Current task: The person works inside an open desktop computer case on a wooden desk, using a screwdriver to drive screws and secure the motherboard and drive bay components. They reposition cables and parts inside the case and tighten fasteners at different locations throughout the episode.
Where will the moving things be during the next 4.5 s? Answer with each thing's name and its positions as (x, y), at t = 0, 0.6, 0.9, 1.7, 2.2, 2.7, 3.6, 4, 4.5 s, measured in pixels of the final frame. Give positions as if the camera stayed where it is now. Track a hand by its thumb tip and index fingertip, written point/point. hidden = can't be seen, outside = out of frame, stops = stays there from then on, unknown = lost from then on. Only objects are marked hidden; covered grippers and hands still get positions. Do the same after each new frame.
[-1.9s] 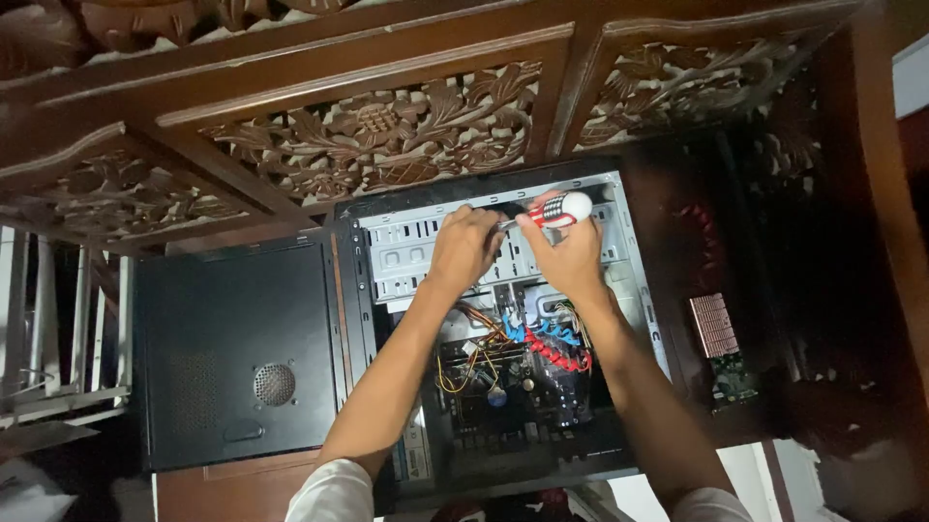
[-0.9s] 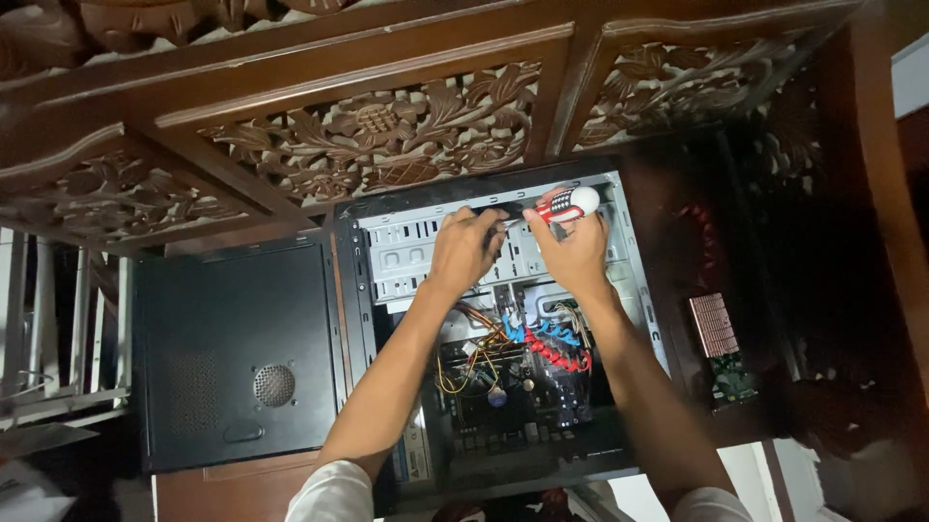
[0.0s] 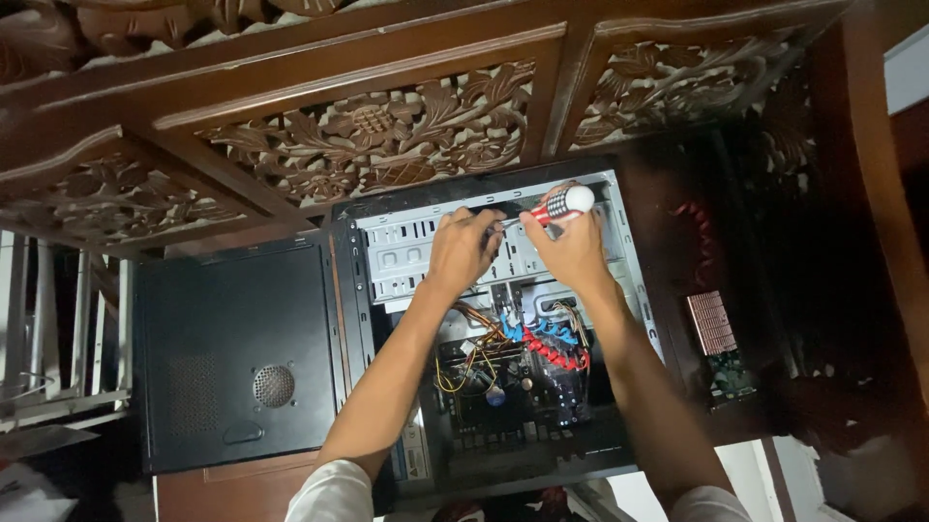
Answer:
red and white flag-pattern screwdriver: (550, 210) (546, 203) (540, 211) (574, 201) (602, 202) (599, 196) (592, 200) (587, 208) (584, 209)
left hand: (496, 236)/(502, 219) (495, 236)/(500, 222) (497, 235)/(498, 229) (496, 238)/(497, 229) (497, 230)/(493, 221) (481, 239)/(476, 237) (466, 254)/(464, 252) (466, 260)/(462, 255) (479, 247)/(474, 244)
right hand: (521, 214)/(540, 209) (535, 220)/(553, 174) (517, 220)/(543, 190) (553, 208)/(578, 173) (575, 198)/(603, 166) (584, 194)/(606, 167) (586, 194)/(608, 172) (582, 197)/(604, 174) (580, 197)/(601, 174)

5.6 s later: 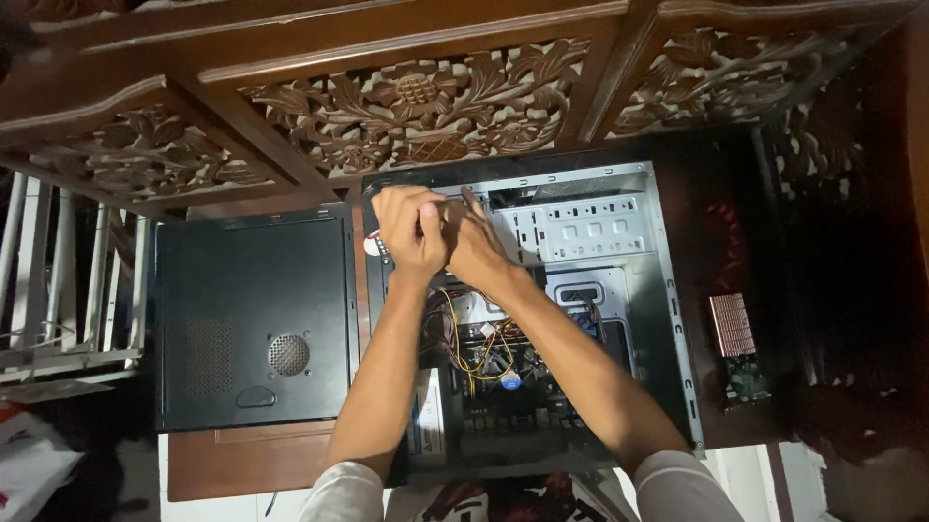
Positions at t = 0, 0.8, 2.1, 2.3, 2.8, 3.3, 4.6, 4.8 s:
red and white flag-pattern screwdriver: (386, 242) (438, 246) stops
left hand: (430, 203)/(447, 202) (484, 205)/(489, 203) (541, 297)/(537, 260) (546, 299)/(543, 258) (547, 300)/(543, 253) (547, 303)/(544, 253) (548, 257)/(541, 233) (527, 239)/(532, 222)
right hand: (427, 239)/(429, 228) (553, 231)/(564, 210) (536, 313)/(545, 311) (535, 311)/(546, 311) (543, 305)/(553, 313) (540, 308)/(550, 316) (535, 300)/(549, 281) (529, 295)/(551, 277)

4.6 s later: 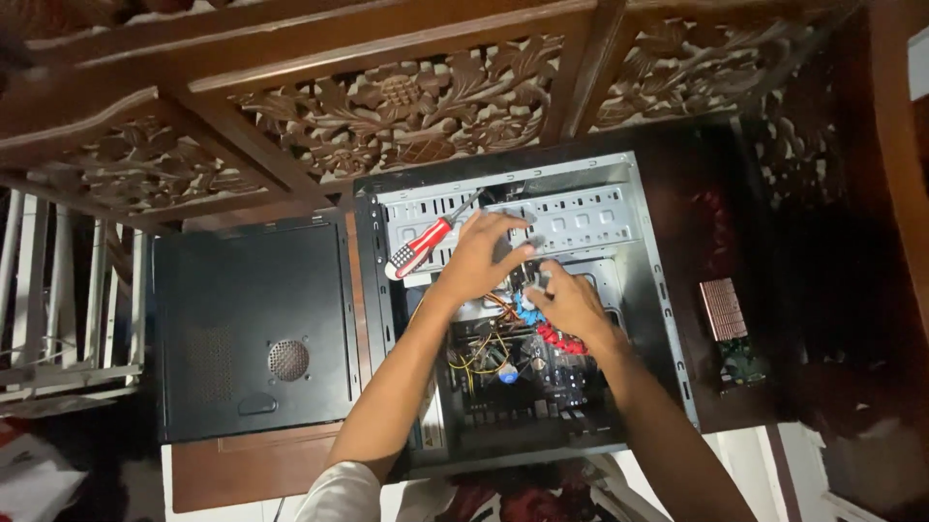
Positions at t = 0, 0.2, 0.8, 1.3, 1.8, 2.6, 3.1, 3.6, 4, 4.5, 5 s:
silver and black hard drive: (527, 276) (526, 275) (531, 283) (536, 291) (547, 305) (657, 294) (611, 303) (610, 296) (613, 290) (614, 280) (615, 264)
red and blue coiled cable bundle: (549, 329) (549, 329) (549, 329) (549, 329) (549, 329) (549, 329) (581, 341) (580, 337) stops
left hand: (539, 248)/(531, 226) (518, 232)/(521, 215) (517, 232)/(521, 222) (517, 233)/(522, 223) (518, 234)/(520, 226) (584, 290)/(587, 288) (587, 351)/(589, 330) (585, 354)/(558, 350) (586, 348)/(581, 333) (579, 356)/(572, 341) (580, 352)/(575, 334)
right hand: (529, 294)/(542, 274) (523, 289)/(544, 270) (538, 311)/(551, 299) (541, 322)/(561, 341) (563, 341)/(580, 352) (656, 340)/(688, 345) (621, 341)/(636, 344) (617, 333)/(635, 333) (616, 332)/(633, 325) (606, 301)/(622, 299) (605, 266)/(622, 255)

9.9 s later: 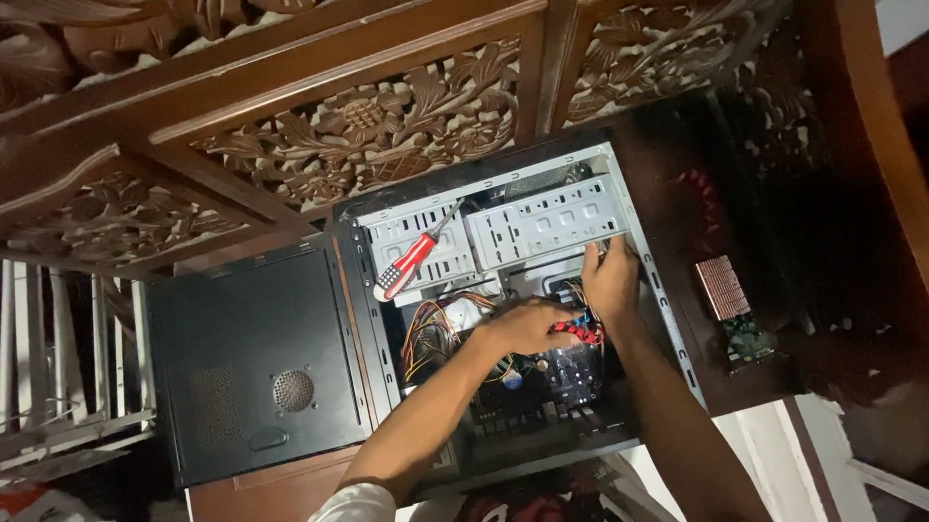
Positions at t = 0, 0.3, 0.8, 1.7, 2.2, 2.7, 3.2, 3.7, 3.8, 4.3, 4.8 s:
left hand: (577, 352)/(576, 329) (578, 352)/(578, 328) (578, 349)/(575, 326) (576, 345)/(575, 324) (574, 344)/(572, 323) (574, 347)/(568, 327) (577, 349)/(571, 328) (579, 341)/(576, 319) (582, 339)/(580, 315) (584, 327)/(576, 307) (590, 325)/(585, 294)
right hand: (593, 246)/(602, 245) (591, 249)/(604, 256) (592, 255)/(607, 248) (594, 261)/(608, 247) (588, 253)/(604, 254) (590, 257)/(608, 252) (580, 257)/(611, 247) (582, 255)/(614, 247) (584, 258)/(615, 248) (578, 270)/(617, 242) (516, 242)/(502, 223)

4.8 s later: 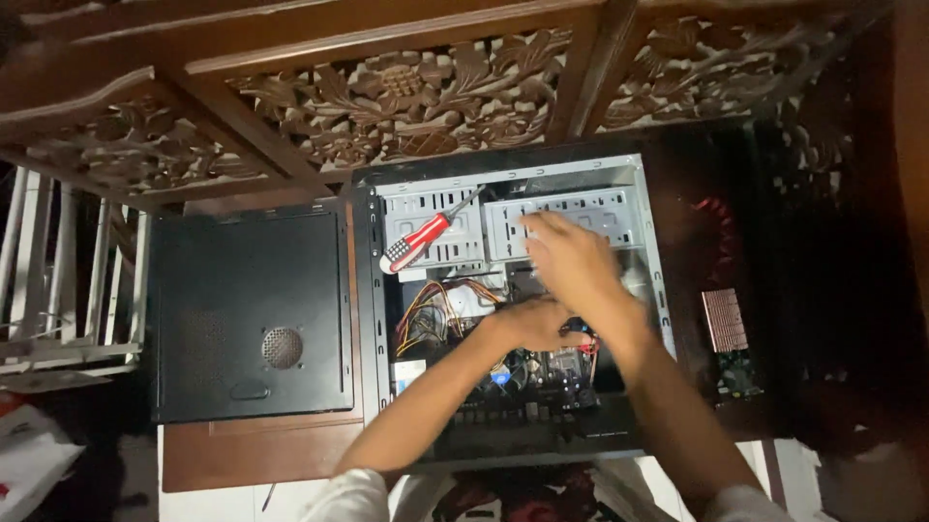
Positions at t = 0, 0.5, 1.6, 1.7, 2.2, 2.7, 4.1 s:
red and white flag-pattern screwdriver: (427, 233) (428, 220) (575, 218) (579, 216) (602, 253) (595, 275) (613, 264)
red and blue coiled cable bundle: (581, 336) (574, 338) (562, 322) stops
left hand: (588, 335)/(588, 304) (581, 320)/(575, 315) (480, 242)/(482, 233) (481, 248)/(482, 234) (518, 245)/(520, 238) (511, 248)/(514, 239) (507, 256)/(505, 246)
right hand: (531, 240)/(520, 218) (446, 220)/(448, 208) (544, 226)/(542, 217) (546, 224)/(545, 220) (559, 248)/(560, 245) (555, 273)/(564, 259) (583, 265)/(580, 246)

